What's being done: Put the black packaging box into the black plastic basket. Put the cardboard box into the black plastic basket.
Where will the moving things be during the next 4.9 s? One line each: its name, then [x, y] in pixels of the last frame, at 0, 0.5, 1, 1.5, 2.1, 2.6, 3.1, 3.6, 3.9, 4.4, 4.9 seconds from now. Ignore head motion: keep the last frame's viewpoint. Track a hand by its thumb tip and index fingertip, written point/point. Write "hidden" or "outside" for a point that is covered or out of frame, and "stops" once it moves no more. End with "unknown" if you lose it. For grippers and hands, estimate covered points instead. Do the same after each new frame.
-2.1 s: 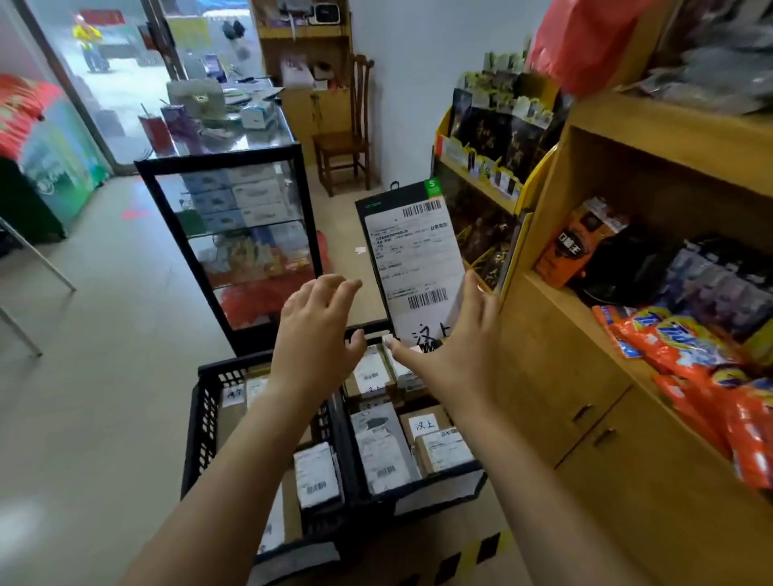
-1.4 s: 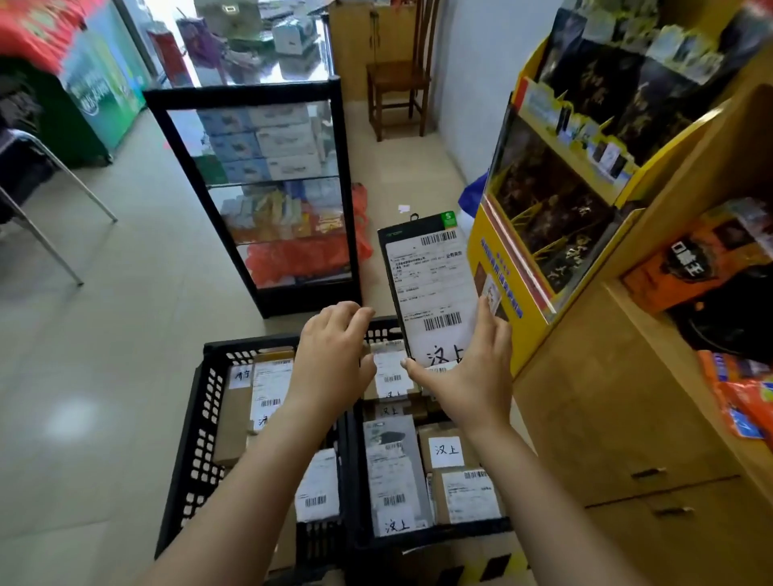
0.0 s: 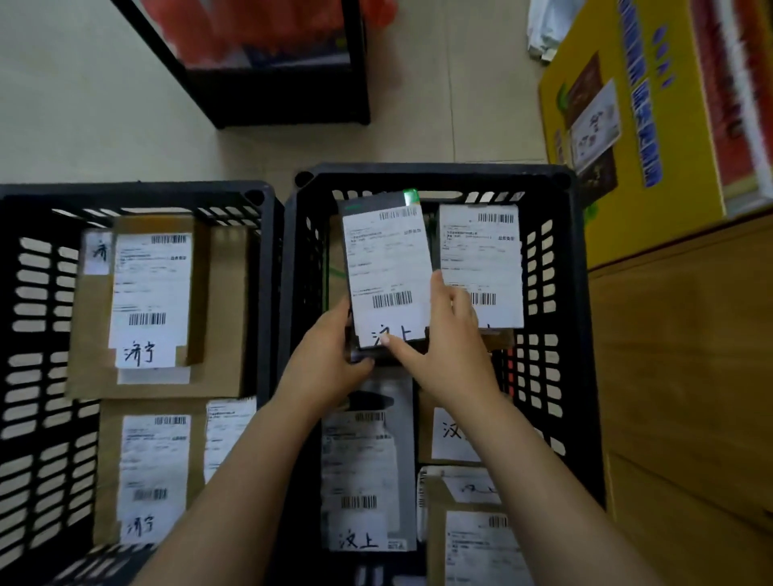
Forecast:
left hand: [369, 357]/[374, 295] [393, 349]/[359, 257] [386, 341]/[363, 251] [356, 381]/[355, 296] outside/[275, 563] unknown
right hand: [383, 329]/[438, 261] [418, 347]/[451, 267] [431, 331]/[439, 266] [449, 386]/[448, 318] outside/[496, 542] unknown

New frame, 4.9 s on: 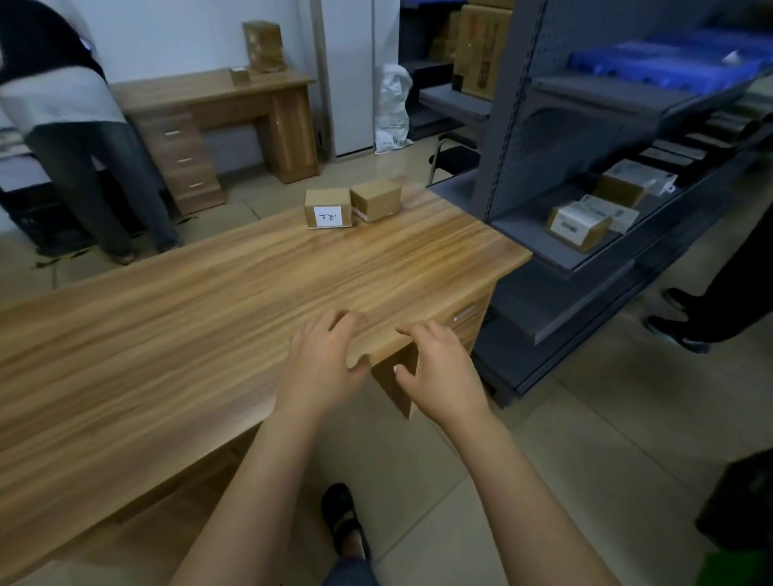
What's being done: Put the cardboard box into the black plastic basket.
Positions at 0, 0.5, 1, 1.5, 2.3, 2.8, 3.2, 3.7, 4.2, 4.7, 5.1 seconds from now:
small cardboard box with white shipping label: [327, 208] [327, 208] [327, 208] [328, 205] [310, 229] [293, 273] [300, 292] [306, 306] [309, 298] [315, 287] [322, 284]
left hand: [367, 355]/[365, 314] [332, 233]/[332, 209] [313, 193]/[310, 176] [314, 189]/[308, 179] [298, 206]/[279, 193] [270, 255]/[263, 251] [282, 295]/[257, 271] [289, 318]/[265, 286] [290, 301]/[272, 265] [315, 304]/[288, 270] [324, 301]/[304, 273]
right hand: [397, 364]/[397, 326] [353, 228]/[358, 208] [343, 188]/[345, 175] [340, 191]/[341, 178] [320, 206]/[325, 186] [307, 246]/[308, 241] [313, 285]/[318, 249] [317, 301]/[323, 271] [324, 292]/[322, 284] [331, 273]/[323, 256] [346, 259]/[329, 245]

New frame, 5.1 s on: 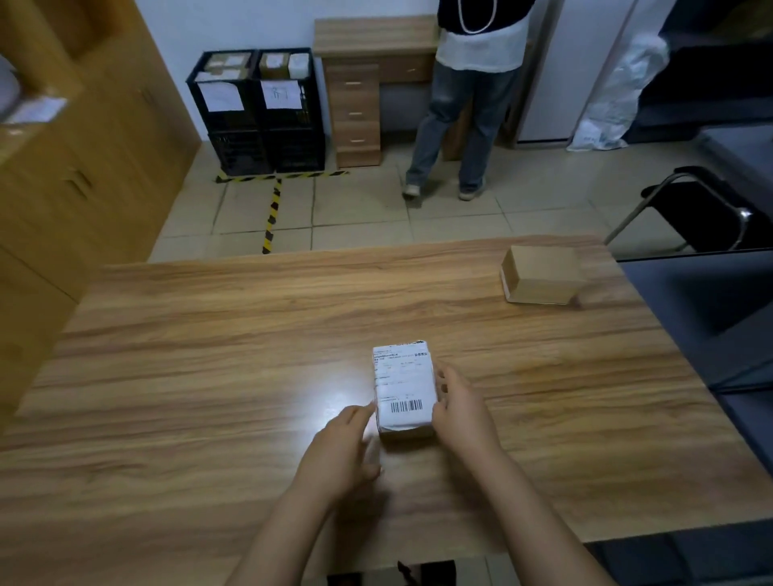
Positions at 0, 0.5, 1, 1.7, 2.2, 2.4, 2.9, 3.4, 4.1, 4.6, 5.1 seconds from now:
small cardboard box with white shipping label: [405, 389] [402, 384] [411, 244] hidden hidden hidden outside outside hidden hidden hidden
left hand: [382, 458]/[377, 393] [337, 450]/[336, 407] [338, 319]/[336, 266] outside outside outside outside outside unknown
right hand: [443, 406]/[430, 364] [365, 426]/[438, 372] [376, 307]/[467, 231] unknown

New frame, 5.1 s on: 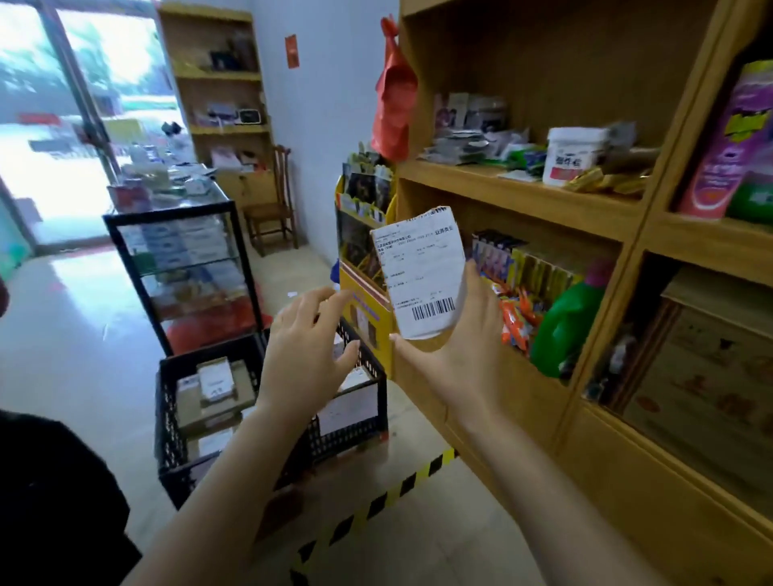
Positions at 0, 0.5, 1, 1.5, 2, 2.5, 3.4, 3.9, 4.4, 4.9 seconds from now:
small cardboard box with white shipping label: [420, 273] [350, 269] [293, 245] [303, 246] [318, 266] [323, 325] [340, 364] [339, 366] [335, 361] [335, 359]
left hand: [353, 347]/[344, 298] [300, 330]/[286, 292] [246, 295]/[234, 267] [267, 288]/[257, 265] [296, 294]/[287, 278] [303, 330]/[293, 317] [334, 366]/[321, 361] [336, 373]/[318, 365] [320, 362]/[307, 361] [300, 355]/[291, 349]
right hand: [392, 331]/[472, 259] [333, 316]/[382, 256] [281, 279]/[319, 234] [295, 273]/[322, 237] [313, 285]/[331, 257] [320, 338]/[334, 315] [348, 367]/[336, 350] [344, 370]/[338, 349] [337, 359]/[333, 343] [311, 351]/[312, 343]

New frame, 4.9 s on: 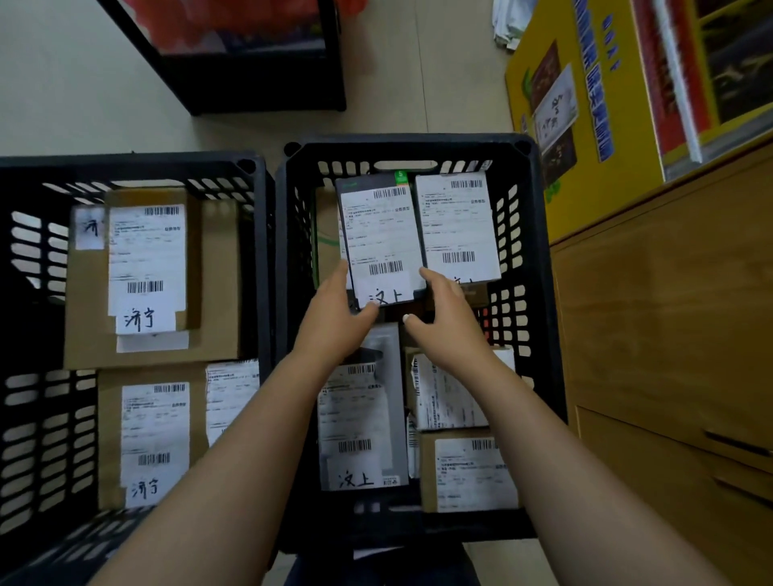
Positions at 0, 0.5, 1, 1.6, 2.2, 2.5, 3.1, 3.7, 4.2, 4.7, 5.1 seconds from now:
left hand: [375, 301]/[359, 256] [376, 301]/[352, 259] [365, 301]/[348, 254] [376, 401]/[336, 327] unknown
right hand: [407, 310]/[421, 264] [386, 306]/[394, 263] [391, 299]/[396, 258] [437, 381]/[408, 292] unknown

